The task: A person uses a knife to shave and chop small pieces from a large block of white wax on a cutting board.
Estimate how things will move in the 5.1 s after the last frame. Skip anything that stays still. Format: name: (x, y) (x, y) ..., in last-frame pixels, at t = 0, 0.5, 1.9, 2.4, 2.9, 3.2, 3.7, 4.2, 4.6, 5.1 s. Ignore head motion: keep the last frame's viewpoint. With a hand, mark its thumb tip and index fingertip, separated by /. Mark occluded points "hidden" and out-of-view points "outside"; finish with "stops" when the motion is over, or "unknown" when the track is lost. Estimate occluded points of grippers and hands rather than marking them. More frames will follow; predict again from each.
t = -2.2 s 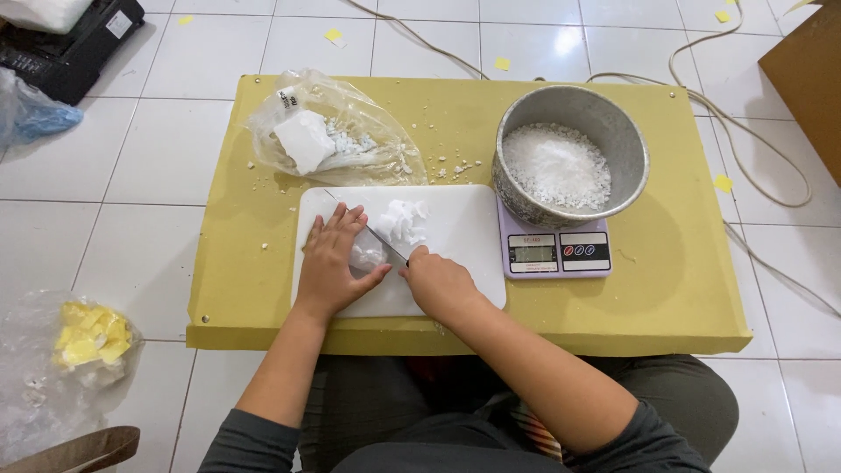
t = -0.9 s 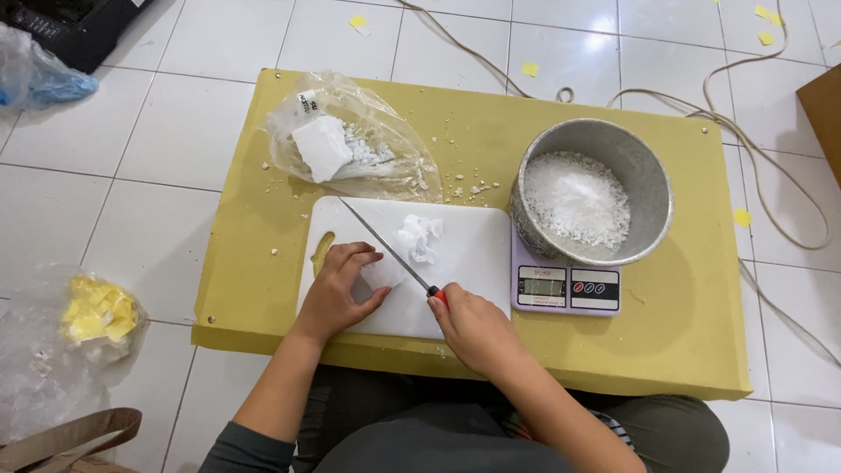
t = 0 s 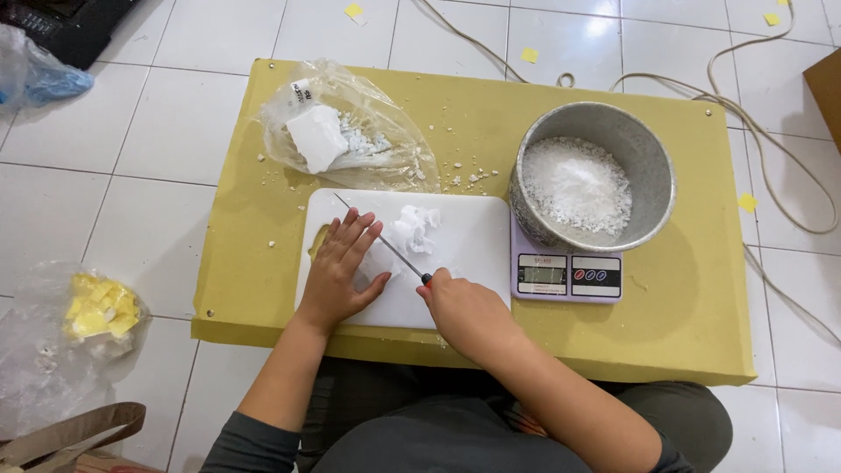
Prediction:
left hand: (391, 274)/(384, 227) (392, 271)/(382, 225) (387, 273)/(378, 226) (389, 279)/(379, 258) (391, 279)/(380, 255) (393, 279)/(380, 231) (372, 262)/(376, 229) (375, 258)/(376, 225) stops
right hand: (427, 291)/(447, 301) (425, 281)/(442, 293) (421, 280)/(440, 288) (432, 288)/(449, 294) (431, 293)/(447, 297) (428, 295)/(444, 298) (427, 288)/(441, 291) (421, 277)/(438, 282) stops

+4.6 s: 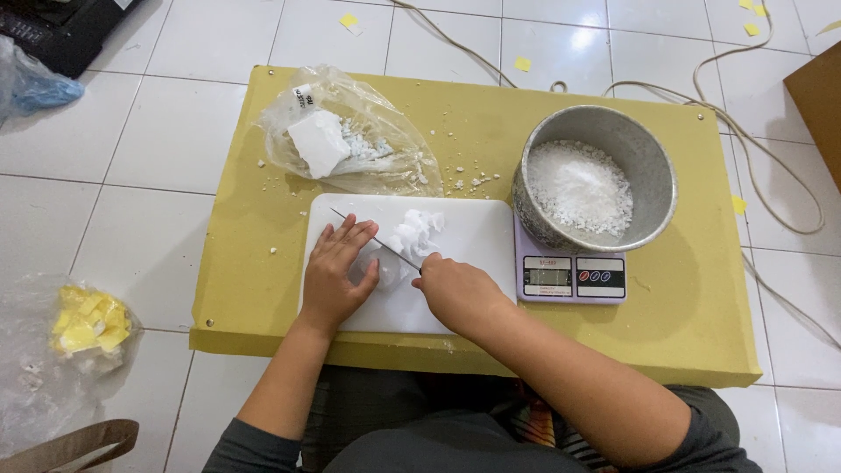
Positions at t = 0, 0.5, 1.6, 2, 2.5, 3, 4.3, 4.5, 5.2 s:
knife with red and black handle: (397, 254) (395, 253) (415, 248) (458, 236) (457, 237) (455, 239) (448, 256) (442, 258) (441, 262)
rounded white wax chunk: (384, 268) (382, 269) (384, 273) (379, 272) (360, 241) (367, 156) (369, 144) stops
pile of white wax shavings: (418, 233) (418, 233) (418, 233) (418, 233) (418, 233) (418, 233) (405, 242) (401, 246) (400, 251)
left hand: (379, 259)/(378, 226) (381, 261)/(378, 230) (401, 291)/(383, 250) (397, 284)/(380, 251) (376, 255)/(349, 222) (384, 164)/(367, 134) (397, 259)/(399, 232) (397, 263)/(392, 239) (402, 273)/(401, 252)
right hand: (423, 278)/(440, 282) (421, 281)/(439, 284) (440, 284)/(461, 287) (477, 275)/(496, 268) (473, 277)/(491, 261) (475, 273)/(484, 256) (472, 287)/(471, 272) (468, 295)/(467, 278) (470, 295)/(469, 282)

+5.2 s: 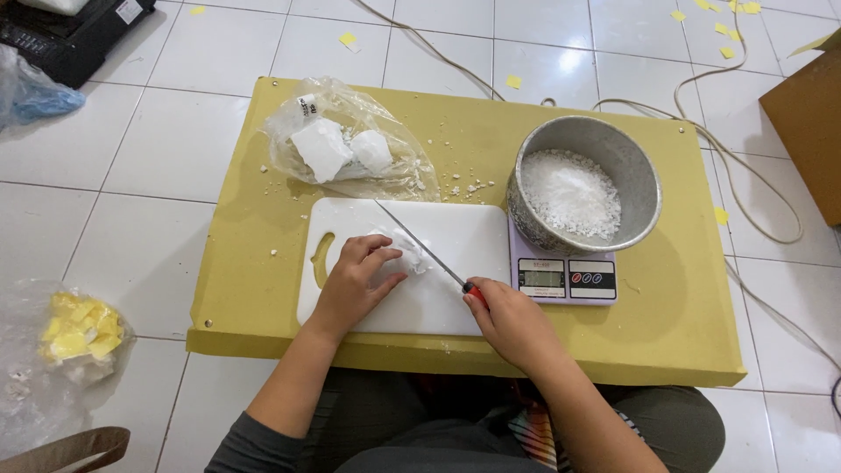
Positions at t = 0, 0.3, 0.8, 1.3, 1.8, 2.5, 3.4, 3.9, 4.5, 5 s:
knife with red and black handle: (440, 263) (436, 258) (437, 251) (434, 253) (434, 241) (429, 249) (429, 255) (433, 257) (431, 267) (441, 247)
left hand: (402, 274)/(402, 253) (406, 274)/(406, 254) (387, 255)/(386, 216) (376, 241)/(385, 217) (361, 234)/(369, 213) (369, 234)/(368, 226) (365, 242)/(363, 234) (371, 258)/(368, 240) (370, 271)/(370, 248) (406, 282)/(409, 266)
right hand: (469, 295)/(468, 282) (464, 293)/(472, 287) (471, 276)/(482, 279) (462, 275)/(478, 282) (460, 258)/(482, 260) (452, 263)/(472, 265) (449, 270)/(470, 272) (453, 271)/(479, 270) (453, 283)/(474, 282) (468, 266)/(488, 275)

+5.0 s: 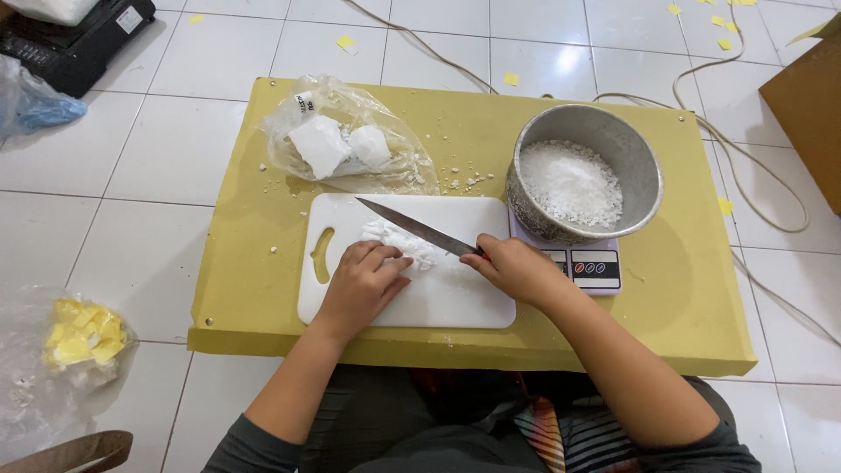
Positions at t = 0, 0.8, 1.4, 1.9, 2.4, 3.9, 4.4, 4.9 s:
knife with red and black handle: (440, 239) (430, 258) (429, 260) (429, 262) (429, 258) (430, 264) (431, 267) (434, 274)
left hand: (407, 277)/(409, 260) (379, 263)/(381, 236) (373, 269)/(372, 247) (375, 268)/(372, 252) (367, 268)/(369, 247) (362, 278)/(366, 261) (366, 283)/(368, 264) (367, 287)/(371, 264)
right hand: (468, 258)/(489, 267) (454, 269)/(474, 271) (451, 271)/(475, 272) (448, 274)/(471, 274) (447, 270)/(474, 266) (449, 275)/(471, 271) (449, 275)/(474, 273) (450, 286)/(474, 283)

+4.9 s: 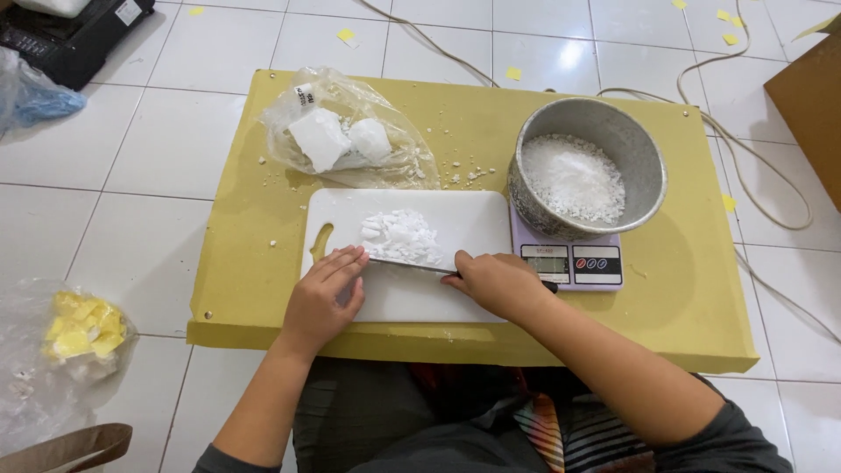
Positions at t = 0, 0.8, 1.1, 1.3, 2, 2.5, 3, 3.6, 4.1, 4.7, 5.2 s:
knife with red and black handle: (434, 269) (442, 236) (435, 241) (436, 245) (431, 234) (430, 239) (422, 240) (419, 242) (420, 243) (419, 253) (424, 229)
left hand: (366, 282)/(370, 259) (370, 244)/(374, 219) (363, 250)/(369, 229) (365, 258)/(370, 234) (364, 244)/(369, 215) (359, 251)/(367, 224) (359, 248)/(364, 227) (360, 247)/(359, 224) (360, 248)/(358, 225) (362, 248)/(362, 226) (363, 250)/(367, 218)
right hand: (450, 281)/(474, 278) (467, 254)/(488, 251) (461, 253)/(478, 246) (457, 257)/(477, 251) (454, 247)/(470, 242) (454, 253)/(466, 249) (444, 250)/(460, 247) (438, 252)/(458, 249) (437, 253)/(457, 251) (438, 265)/(455, 266) (450, 237)/(453, 228)

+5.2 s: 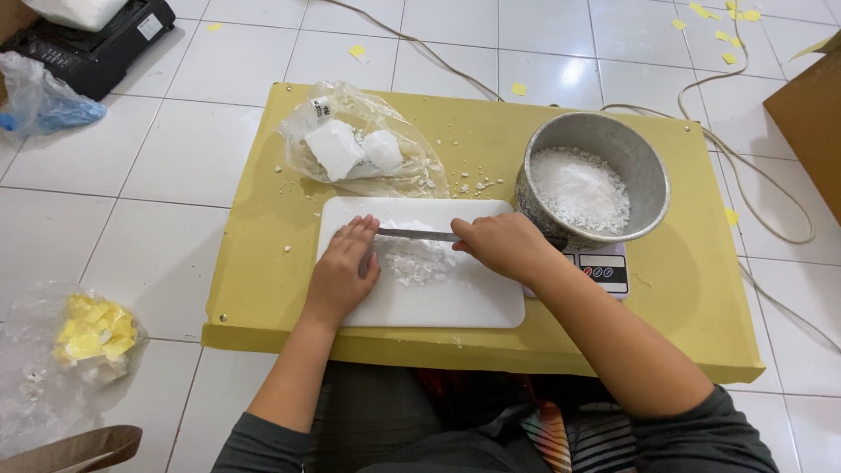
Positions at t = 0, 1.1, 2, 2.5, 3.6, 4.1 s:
knife with red and black handle: (436, 235) (436, 236) (440, 227) (460, 235) (470, 242) (468, 239)
left hand: (376, 254)/(381, 224) (376, 258)/(382, 242) (395, 264)/(403, 233) (397, 266)/(403, 238) (331, 265)/(330, 254) (332, 268)/(334, 254)
right hand: (462, 243)/(465, 235) (463, 247)/(466, 244) (462, 242)/(470, 248) (478, 257)/(486, 266) (483, 258)/(494, 266) (482, 254)/(494, 264)

